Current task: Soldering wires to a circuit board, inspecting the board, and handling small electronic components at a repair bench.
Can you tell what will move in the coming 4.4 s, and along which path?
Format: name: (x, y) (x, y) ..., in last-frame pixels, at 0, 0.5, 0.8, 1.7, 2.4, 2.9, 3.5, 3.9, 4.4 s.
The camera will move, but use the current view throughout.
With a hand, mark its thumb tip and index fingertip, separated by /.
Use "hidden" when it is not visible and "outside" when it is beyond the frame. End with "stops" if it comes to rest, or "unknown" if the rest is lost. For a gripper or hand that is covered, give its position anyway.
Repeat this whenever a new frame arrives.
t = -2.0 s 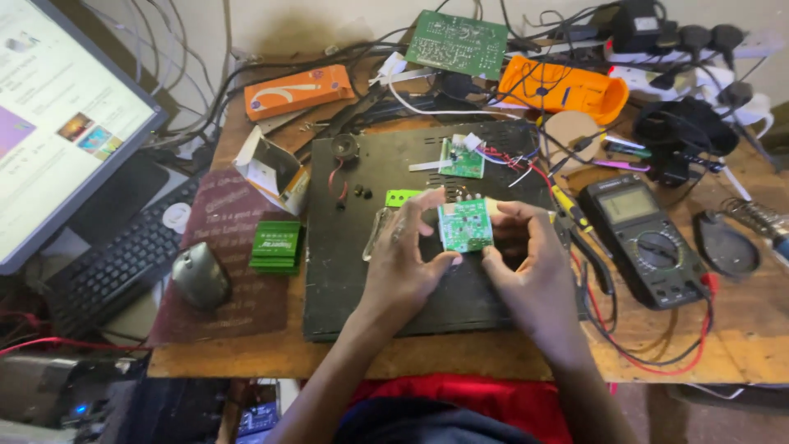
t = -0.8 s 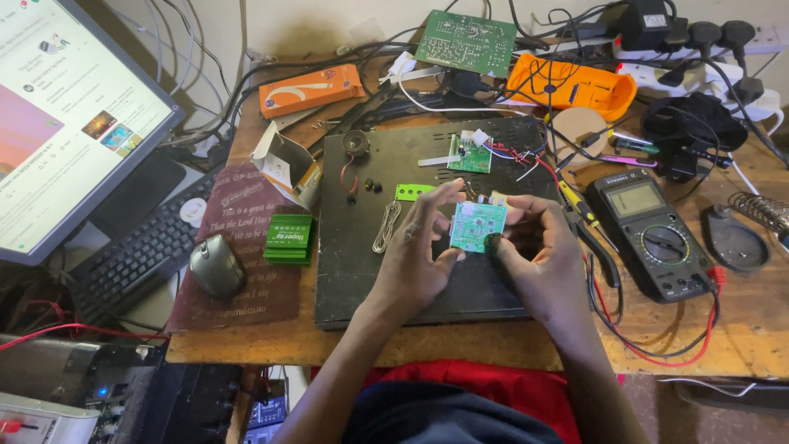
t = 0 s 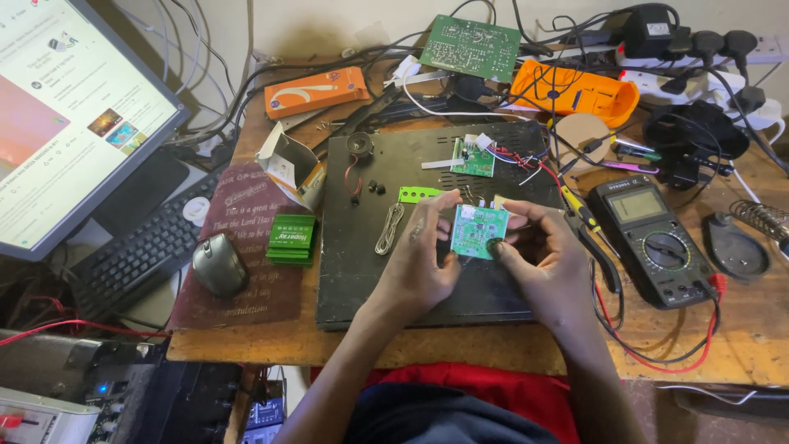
small green circuit board with USB port and buttons: (480, 231) (484, 232) (472, 220) (423, 265) (422, 259) (447, 237) (447, 239) (445, 238) (452, 241)
left hand: (448, 257)/(455, 191) (460, 254)/(461, 198) (465, 251)/(450, 200) (418, 283)/(404, 237) (410, 275)/(411, 238) (431, 248)/(434, 212) (435, 254)/(429, 216) (426, 245)/(431, 210) (432, 248)/(426, 202)
right hand: (500, 246)/(507, 204) (505, 238)/(513, 204) (496, 229)/(501, 196) (448, 261)/(436, 254) (448, 261)/(437, 255) (494, 226)/(489, 210) (488, 148)/(475, 122) (500, 134)/(485, 122) (417, 129)/(404, 118)

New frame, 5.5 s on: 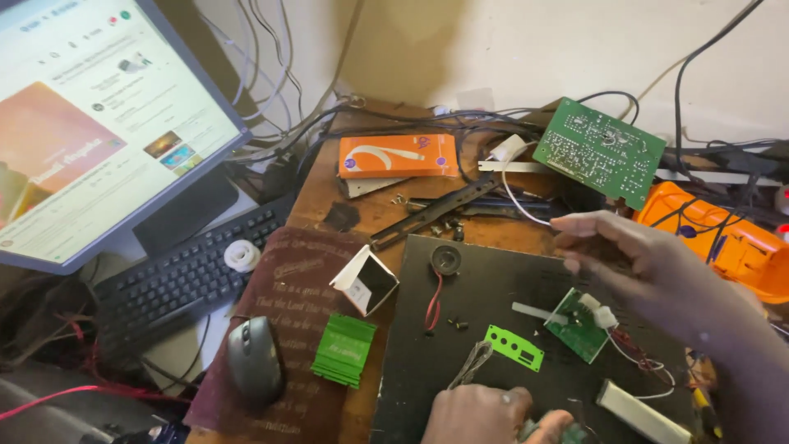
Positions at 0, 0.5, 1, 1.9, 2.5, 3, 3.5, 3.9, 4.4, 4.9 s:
small green circuit board with USB port and buttons: (557, 433) (534, 417) stops
white and yellow Philips bulb box: (365, 281) (365, 281) (379, 281) (524, 278) (599, 265) (571, 283) (527, 320) (534, 329) (537, 267) (472, 221)
lime green end plate with slots: hidden hidden hidden hidden (518, 380) (492, 411) hidden hidden hidden outside
left hand: (565, 414)/(504, 428) (519, 394)/(501, 390) (383, 309)/(350, 259) (453, 299)/(464, 284) (494, 352)/(491, 313) (477, 342)/(491, 323) (537, 372)/(536, 401) (533, 370)/(535, 417) (487, 359)/(487, 365) (485, 369)/(495, 362)
right hand: (567, 270)/(552, 240) (482, 291)/(462, 261) (422, 304)/(403, 260) (550, 361)/(555, 233) (719, 263)/(707, 212) (644, 298)/(609, 229) (559, 323)/(520, 253) (575, 333)/(526, 274) (592, 261)/(566, 212) (516, 218)/(538, 195)

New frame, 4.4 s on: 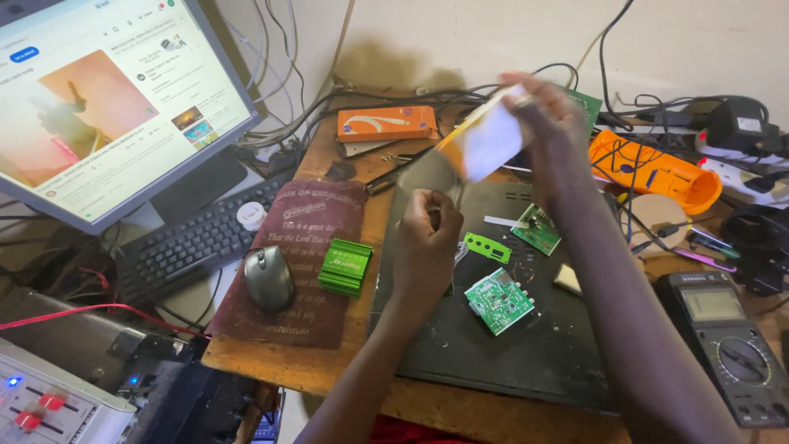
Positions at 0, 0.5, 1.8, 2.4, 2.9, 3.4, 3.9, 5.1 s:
small green circuit board with USB port and buttons: (499, 301) (499, 301) (499, 301) (499, 301) (506, 304) (510, 262) (508, 258) (519, 257)
white and yellow Philips bulb box: (483, 138) (444, 152) (459, 157) stops
lime green end plate with slots: hidden (444, 287) (492, 256) (490, 260) (458, 248) stops
narrow LED strip with white wires: hidden (461, 186) (576, 281) (575, 293) (572, 296) (570, 292) (540, 281) (539, 341)
left hand: (451, 207)/(453, 218) (450, 219)/(459, 219) (482, 220)/(484, 226) (467, 270)/(498, 242) (518, 340)/(511, 249) (512, 280)/(499, 236) (499, 260)/(514, 236) (512, 280)/(516, 223)
right hand: (511, 102)/(497, 86) (476, 135)/(494, 126) (593, 256)/(592, 248) (595, 270)/(587, 264) (584, 271)/(588, 258) (593, 288)/(601, 272) (548, 284)/(554, 272) (533, 293)/(522, 306)

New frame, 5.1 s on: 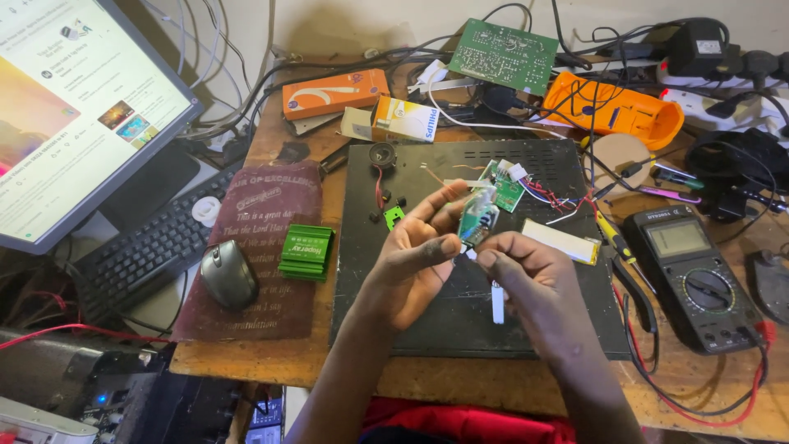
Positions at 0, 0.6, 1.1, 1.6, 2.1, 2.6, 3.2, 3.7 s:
small green circuit board with USB port and buttons: (477, 218) (476, 229) (484, 237) (489, 241) (500, 238) (509, 213) (504, 212) (502, 212)
narrow LED strip with white wires: (498, 302) (505, 310) (492, 307) (493, 311) (474, 298) (539, 236) (506, 230) hidden
thin black cable with plug: (630, 170) (630, 170) (630, 170) (630, 170) (630, 170) (630, 170) (638, 181) (654, 160)
left hand: (459, 244)/(465, 184) (457, 271)/(454, 167) (466, 279)/(456, 161) (462, 278)/(460, 162) (471, 263)/(452, 159) (513, 252)/(496, 196) (488, 237)/(483, 194) (487, 234)/(491, 194)
right hand: (488, 254)/(480, 269) (479, 261)/(484, 277) (482, 260)/(474, 273) (482, 266)/(488, 284) (505, 268)/(506, 214) (518, 240)/(550, 214) (627, 206)/(610, 179) (632, 157)/(627, 144)

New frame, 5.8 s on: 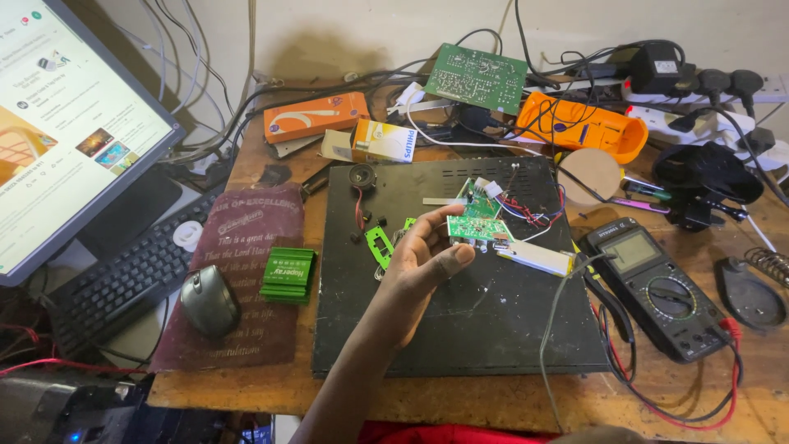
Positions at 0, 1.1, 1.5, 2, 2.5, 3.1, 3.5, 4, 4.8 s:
small green circuit board with USB port and buttons: (478, 229) (465, 222) (465, 223) (467, 222) (466, 218) (468, 231) (449, 219) (431, 211) (429, 208)
narrow LED strip with white wires: hidden (448, 267) (449, 264) (456, 261) (466, 272) (478, 285) (486, 294) (437, 285) (431, 286)
thin black cable with plug: (549, 333) (528, 248) (517, 253) (528, 258) (535, 262) (548, 270) (563, 261) (530, 224) (475, 229)
left hand: (466, 254)/(458, 211) (448, 253)/(442, 205) (447, 249)/(443, 207) (451, 253)/(446, 209) (457, 265)/(444, 198) (467, 272)/(454, 206) (402, 220)/(459, 215) (430, 228)/(441, 221) (441, 225)/(434, 214)
right hand: outside (513, 254)/(513, 230) (487, 247)/(497, 196) (498, 236)/(500, 200) (494, 242)/(489, 194) (499, 247)/(482, 199) (496, 233)/(496, 196) (513, 236)/(499, 230) (491, 232)/(488, 241)

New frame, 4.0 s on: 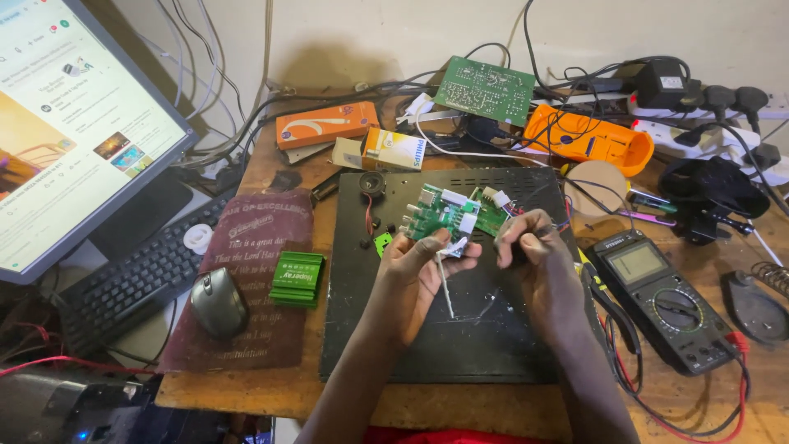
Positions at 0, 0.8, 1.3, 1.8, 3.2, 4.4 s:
small green circuit board with USB port and buttons: (441, 218) (441, 215) (446, 215) (476, 227) (452, 210) (455, 210)
narrow LED strip with white wires: (446, 291) (441, 292) (452, 293) (477, 296) (443, 279) (462, 277)
thin black cable with plug: (540, 232) (486, 236) (492, 235) (531, 235) (493, 232) (487, 227)
left hand: (441, 234)/(451, 228) (453, 231)/(446, 220) (458, 236)/(442, 217) (475, 254)/(458, 225) (418, 220)/(416, 208) (417, 226)/(413, 221)
right hand: (523, 244)/(509, 238) (502, 239)/(499, 248) (509, 237)/(506, 245) (498, 234)/(501, 212) (514, 235)/(508, 232) (495, 226)/(499, 215)

